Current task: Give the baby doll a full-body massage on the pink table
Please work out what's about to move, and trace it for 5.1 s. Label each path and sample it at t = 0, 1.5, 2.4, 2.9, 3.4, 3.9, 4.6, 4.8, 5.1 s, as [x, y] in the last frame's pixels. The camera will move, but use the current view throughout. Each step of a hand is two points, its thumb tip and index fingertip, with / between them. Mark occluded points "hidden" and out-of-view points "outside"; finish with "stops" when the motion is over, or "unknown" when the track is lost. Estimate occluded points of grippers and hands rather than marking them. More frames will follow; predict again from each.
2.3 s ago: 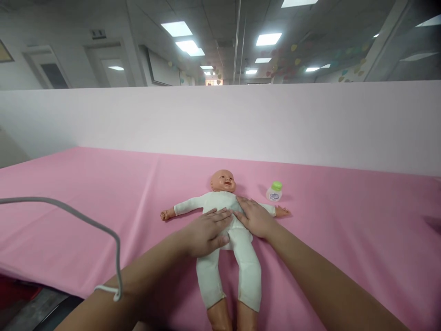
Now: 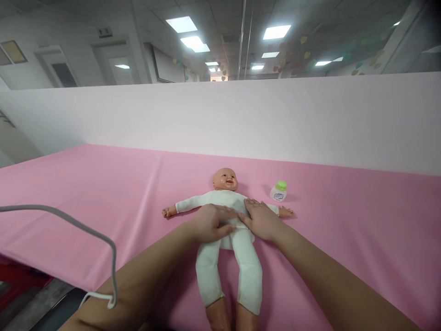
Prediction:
left hand: [233, 224]/[239, 215] [220, 205]/[218, 197] [241, 229]/[239, 208] [226, 209]/[220, 195] [222, 208]/[222, 197] [227, 229]/[237, 223] [216, 206]/[213, 199] [214, 207]/[210, 205] [205, 207]/[203, 206]
right hand: [237, 213]/[244, 201] [232, 221]/[236, 196] [233, 227]/[242, 200] [230, 245]/[233, 220] [228, 219]/[231, 200] [236, 214]/[241, 198] [236, 214]/[241, 199] [236, 214]/[242, 200] [241, 213]/[242, 203]

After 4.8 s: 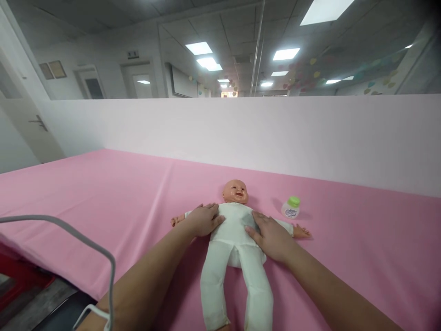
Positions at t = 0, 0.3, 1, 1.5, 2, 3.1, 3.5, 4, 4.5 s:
left hand: [224, 218]/[220, 216] [215, 218]/[212, 217] [174, 230]/[174, 229] [176, 223]/[178, 221] [179, 218]/[180, 213] [183, 214]/[181, 211] [182, 210]/[181, 211] [184, 215]/[182, 213] [183, 211]/[181, 213]
right hand: [247, 228]/[253, 213] [252, 227]/[253, 217] [295, 242]/[292, 240] [300, 241]/[298, 241] [298, 238]/[297, 234] [300, 226]/[296, 223] [299, 224]/[293, 224] [297, 227]/[296, 235] [296, 227]/[290, 227]

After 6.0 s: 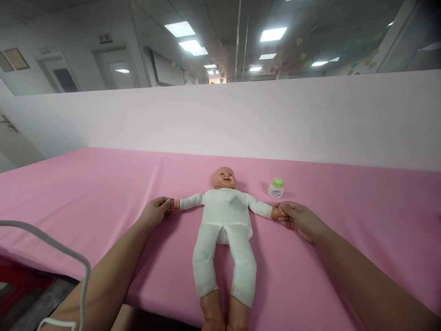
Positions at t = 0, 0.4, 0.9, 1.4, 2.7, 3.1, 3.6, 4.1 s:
left hand: [176, 200]/[175, 204] [179, 206]/[176, 203] [177, 202]/[176, 202] [179, 203]/[175, 206] [191, 195]/[188, 192] [221, 217]/[225, 216] [207, 200]/[208, 195] [180, 189]/[182, 194]
right hand: [279, 203]/[276, 208] [277, 212]/[277, 209] [278, 207]/[276, 209] [277, 207]/[278, 213] [271, 189]/[281, 182] [236, 223]/[223, 218] [242, 210]/[237, 200] [272, 195]/[275, 195]

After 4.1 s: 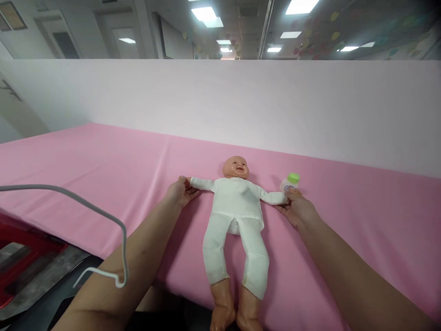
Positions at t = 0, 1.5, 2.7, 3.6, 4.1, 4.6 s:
left hand: [189, 174]/[190, 180] [230, 204]/[237, 194] [190, 175]/[189, 177] [229, 201]/[232, 191] [213, 182]/[212, 175] [188, 177]/[185, 179]
right hand: [284, 190]/[287, 190] [255, 213]/[239, 203] [285, 189]/[287, 188] [252, 213]/[241, 201] [261, 198]/[260, 186] [284, 190]/[283, 189]

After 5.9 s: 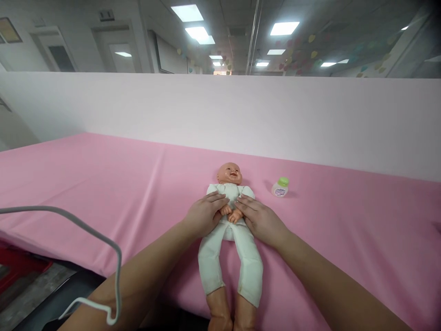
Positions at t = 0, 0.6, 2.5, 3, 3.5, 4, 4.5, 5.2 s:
left hand: [223, 210]/[230, 201] [185, 181]/[186, 185] [185, 178]/[189, 180] [181, 179]/[186, 183] [221, 204]/[223, 194] [220, 201]/[221, 193] [186, 185]/[186, 185] [200, 181]/[199, 181]
right hand: [245, 214]/[233, 203] [279, 191]/[282, 186] [280, 190]/[280, 190] [279, 191]/[281, 190] [248, 213]/[241, 201] [247, 209]/[242, 200] [280, 192]/[279, 193] [257, 201]/[261, 185]

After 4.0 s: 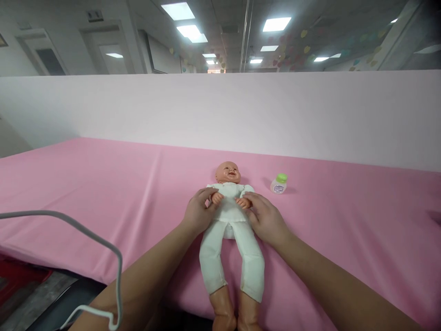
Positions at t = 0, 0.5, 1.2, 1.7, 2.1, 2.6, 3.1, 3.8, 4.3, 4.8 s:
left hand: [219, 200]/[220, 193] [184, 186]/[184, 186] [198, 181]/[197, 182] [220, 205]/[223, 195] [199, 184]/[199, 185] [181, 190]/[172, 184] [180, 193]/[179, 188] [196, 267]/[199, 249] outside/[229, 291] [168, 278]/[176, 257]
right hand: [246, 207]/[241, 198] [278, 189]/[277, 189] [256, 199]/[259, 183] [245, 213]/[232, 203] [267, 192]/[272, 179] [277, 193]/[285, 189] [278, 198]/[281, 199] [276, 195]/[279, 196] [275, 195]/[281, 193] [279, 189]/[281, 191]

